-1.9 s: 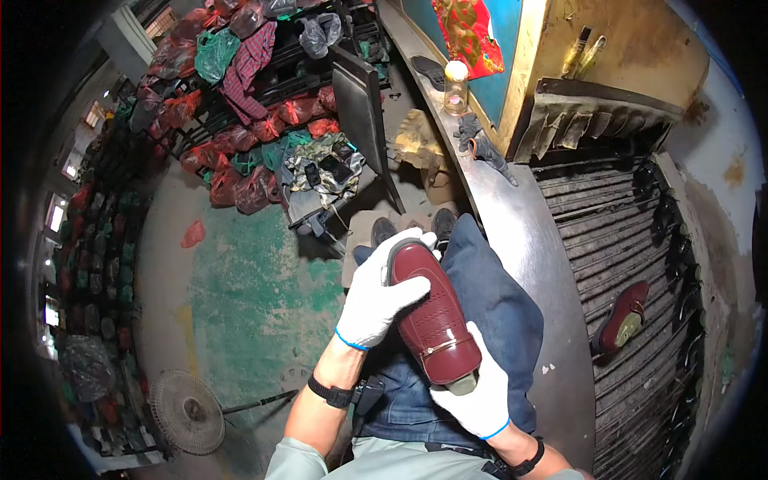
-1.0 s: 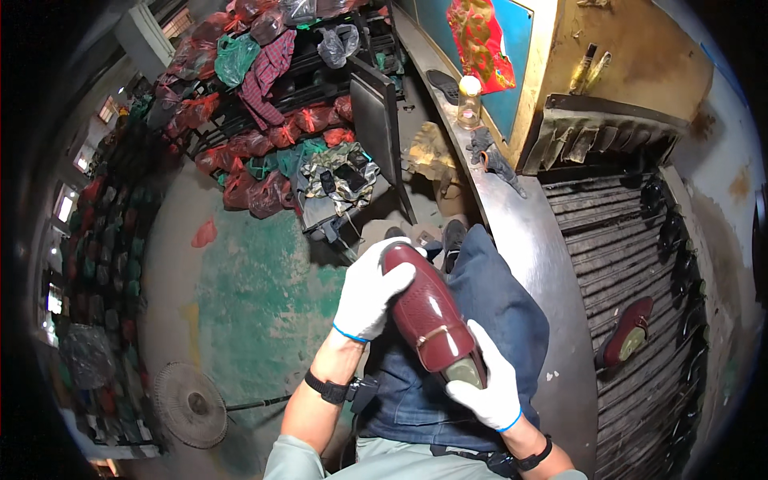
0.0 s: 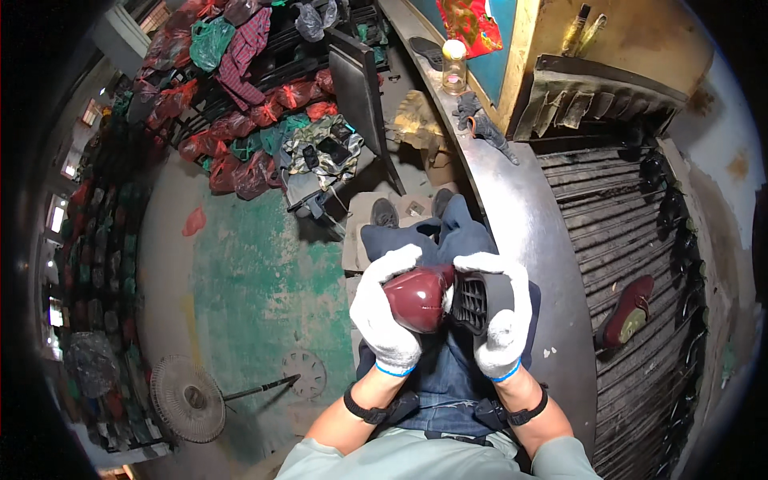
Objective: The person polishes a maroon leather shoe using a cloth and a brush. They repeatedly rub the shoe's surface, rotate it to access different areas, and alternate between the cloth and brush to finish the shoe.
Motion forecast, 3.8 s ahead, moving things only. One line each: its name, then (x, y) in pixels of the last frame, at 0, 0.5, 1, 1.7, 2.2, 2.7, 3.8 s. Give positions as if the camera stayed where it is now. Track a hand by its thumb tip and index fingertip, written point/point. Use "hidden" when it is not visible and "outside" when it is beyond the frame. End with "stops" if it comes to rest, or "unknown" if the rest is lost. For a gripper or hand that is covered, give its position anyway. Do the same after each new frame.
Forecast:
maroon leather loafer: (416, 299) (460, 299) (466, 302) (448, 337) (450, 330) (440, 331) (481, 304)
black rubber sole: (473, 302) (498, 302) (501, 302) (477, 329) (476, 325) (465, 328) (452, 307)
left hand: (367, 288)/(398, 251) (434, 292)/(444, 264) (447, 296)/(455, 275) (451, 346)/(422, 324) (458, 342)/(444, 320) (443, 362)/(431, 330) (444, 321)/(418, 277)
right hand: (496, 315)/(480, 258) (518, 307)/(485, 264) (511, 304)/(485, 269) (487, 360)/(487, 333) (492, 351)/(483, 331) (483, 296)/(472, 290) (503, 332)/(482, 300)

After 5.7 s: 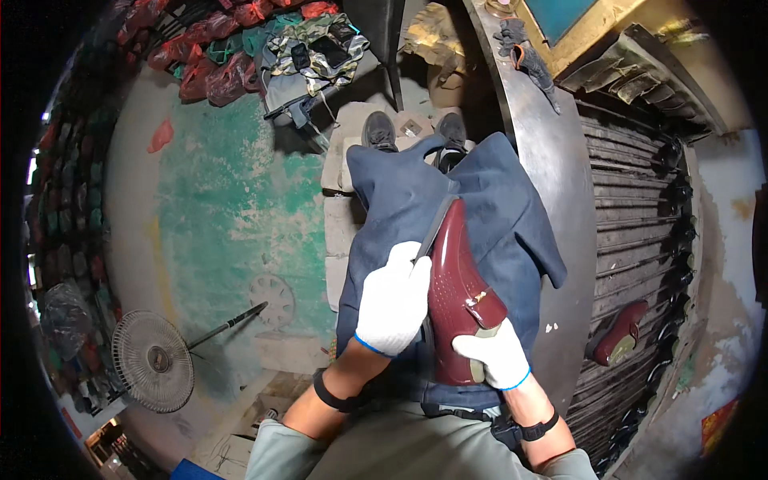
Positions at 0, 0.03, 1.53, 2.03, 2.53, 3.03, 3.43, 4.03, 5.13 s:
maroon leather loafer: (461, 294) (460, 293) (471, 287) (469, 281) (469, 278) (491, 286) (485, 272) (471, 264) (462, 253)
black rubber sole: (428, 264) (427, 264) (439, 294) (435, 286) (437, 279) (465, 273) (455, 251) (443, 229) (441, 226)
left hand: (425, 263)/(422, 252) (425, 262)/(423, 251) (444, 236)/(442, 227) (436, 236)/(438, 227) (401, 220)/(414, 190) (475, 270)/(456, 206) (471, 271)/(457, 244) (444, 246)/(445, 236) (431, 261)/(435, 242)
right hand: (454, 343)/(459, 291) (454, 344)/(459, 292) (477, 336)/(475, 283) (472, 324)/(470, 274) (475, 312)/(470, 272) (507, 302)/(475, 281) (493, 302)/(476, 270) (471, 302)/(467, 273) (445, 278)/(480, 213)

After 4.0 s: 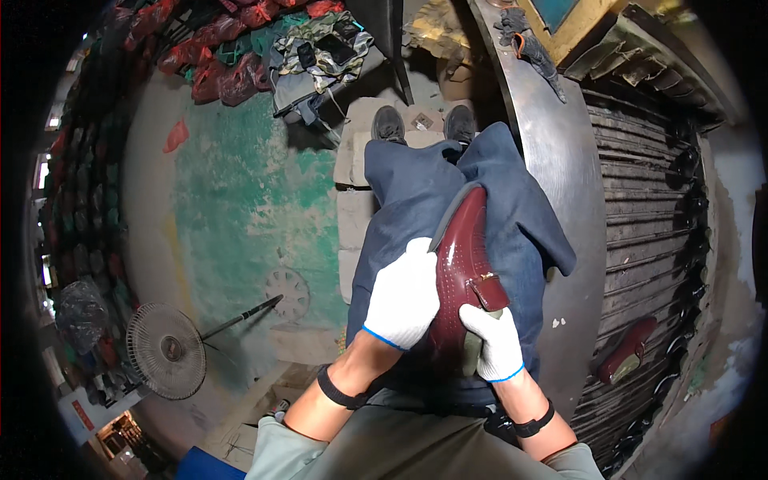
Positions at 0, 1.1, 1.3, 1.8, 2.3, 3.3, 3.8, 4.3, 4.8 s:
maroon leather loafer: (464, 278) (454, 268) (452, 270) (457, 276) (456, 269) (446, 274) (464, 268) (471, 271) (477, 271)
black rubber sole: (437, 242) (434, 240) (433, 241) (433, 270) (434, 252) (414, 292) (433, 271) (444, 273) (449, 275)
left hand: (434, 262)/(437, 251) (423, 274)/(427, 256) (420, 290)/(424, 256) (474, 292)/(436, 217) (458, 272)/(429, 211) (411, 206)/(412, 210) (389, 191)/(402, 172) (439, 289)/(441, 251) (452, 235)/(456, 220)
right hand: (463, 315)/(463, 285) (435, 292)/(476, 226) (435, 293)/(473, 229) (452, 309)/(472, 239) (447, 303)/(466, 236) (439, 306)/(458, 249) (458, 294)/(476, 231) (475, 262)/(482, 219) (486, 245)/(489, 215)

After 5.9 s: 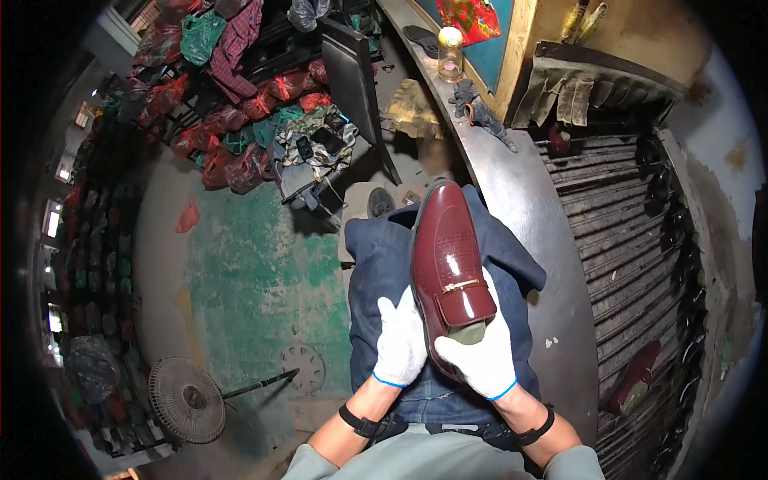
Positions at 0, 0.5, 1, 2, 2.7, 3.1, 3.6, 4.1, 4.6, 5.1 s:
maroon leather loafer: (449, 264) (439, 278) (446, 275) (464, 300) (463, 267) (475, 273) (473, 270) (448, 270) (441, 275) (631, 237)
black rubber sole: (415, 276) (407, 283) (417, 253) (441, 343) (435, 268) (448, 274) (445, 273) (411, 237) (399, 232) (615, 242)
left hand: (378, 295)/(427, 272) (357, 258)/(419, 230) (417, 259)/(430, 234) (429, 256)/(425, 235) (436, 306)/(442, 287) (452, 320)/(439, 291) (424, 309)/(437, 290) (414, 260)/(426, 228) (440, 246)/(420, 208) (442, 241)/(447, 241)
right hand: (437, 344)/(479, 272) (427, 356)/(469, 284) (432, 342)/(478, 280) (469, 327)/(458, 300) (472, 304)/(459, 276) (491, 296)/(462, 274) (482, 295)/(459, 277) (437, 341)/(476, 274) (443, 338)/(469, 276) (626, 252)/(633, 240)

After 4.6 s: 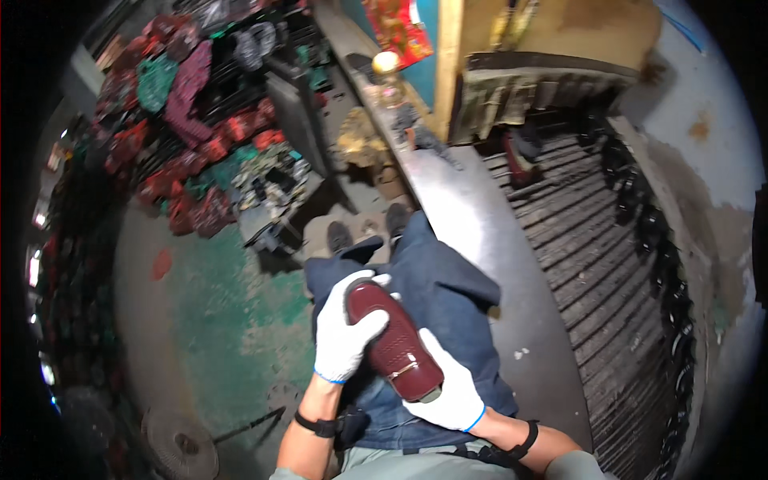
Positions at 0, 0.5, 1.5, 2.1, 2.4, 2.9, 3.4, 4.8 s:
maroon leather loafer: (395, 342) (601, 256) (618, 262) stops
black rubber sole: (350, 300) (585, 262) (601, 279) stops
maroon leather loafer: (518, 160) (518, 160) (518, 160) (518, 160) (540, 148) (561, 210) (478, 287) (436, 313)
black rubber sole: (528, 142) (528, 142) (485, 222) (416, 297) (412, 301) (418, 290) (409, 279) (377, 263)
left hand: (390, 316)/(369, 272) (396, 301)/(402, 298) (434, 254)/(460, 240) (371, 282)/(432, 266) (413, 309)/(421, 279) (383, 242)/(407, 218) (363, 234)/(400, 207) (411, 289)/(405, 229)
right hand: (406, 395)/(426, 334) (597, 272)/(604, 257) (496, 294)/(516, 264) (546, 192)/(577, 177) (536, 165)/(552, 156) (583, 240)/(538, 226) (472, 377)/(509, 290) (439, 379)/(467, 314)

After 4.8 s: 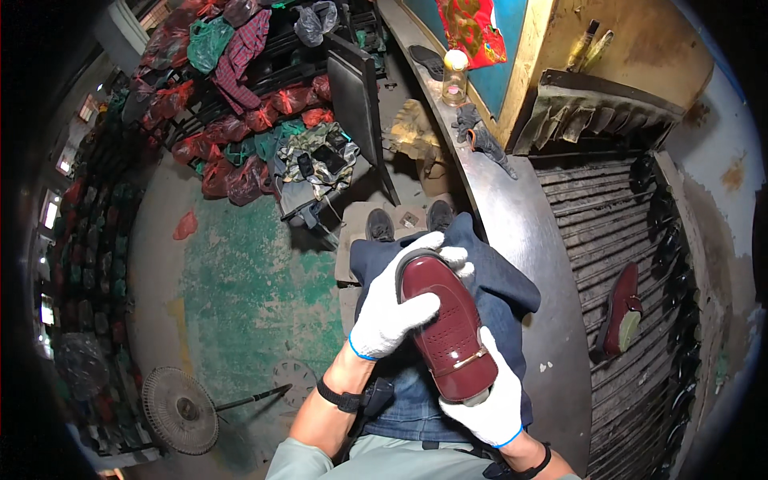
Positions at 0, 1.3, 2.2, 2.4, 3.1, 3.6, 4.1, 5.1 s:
maroon leather loafer: (446, 326) (400, 321) (454, 337) (474, 334) (480, 325) (449, 354) (441, 345) (426, 335)
black rubber sole: (402, 266) (407, 276) (499, 332) (503, 329) (506, 321) (479, 345) (476, 345) (466, 345)
left hand: (438, 303)/(437, 237) (341, 261)/(350, 249) (395, 320)/(422, 282) (436, 318)/(451, 291) (461, 320)/(462, 297) (448, 363)/(424, 342) (455, 360)/(442, 340) (442, 383)/(411, 340)
right hand: (438, 394)/(479, 334) (437, 369)/(445, 321) (497, 355)/(492, 290) (516, 343)/(490, 288) (507, 335)/(492, 291) (488, 373)/(490, 340) (490, 369)/(483, 345) (467, 313)/(479, 281)

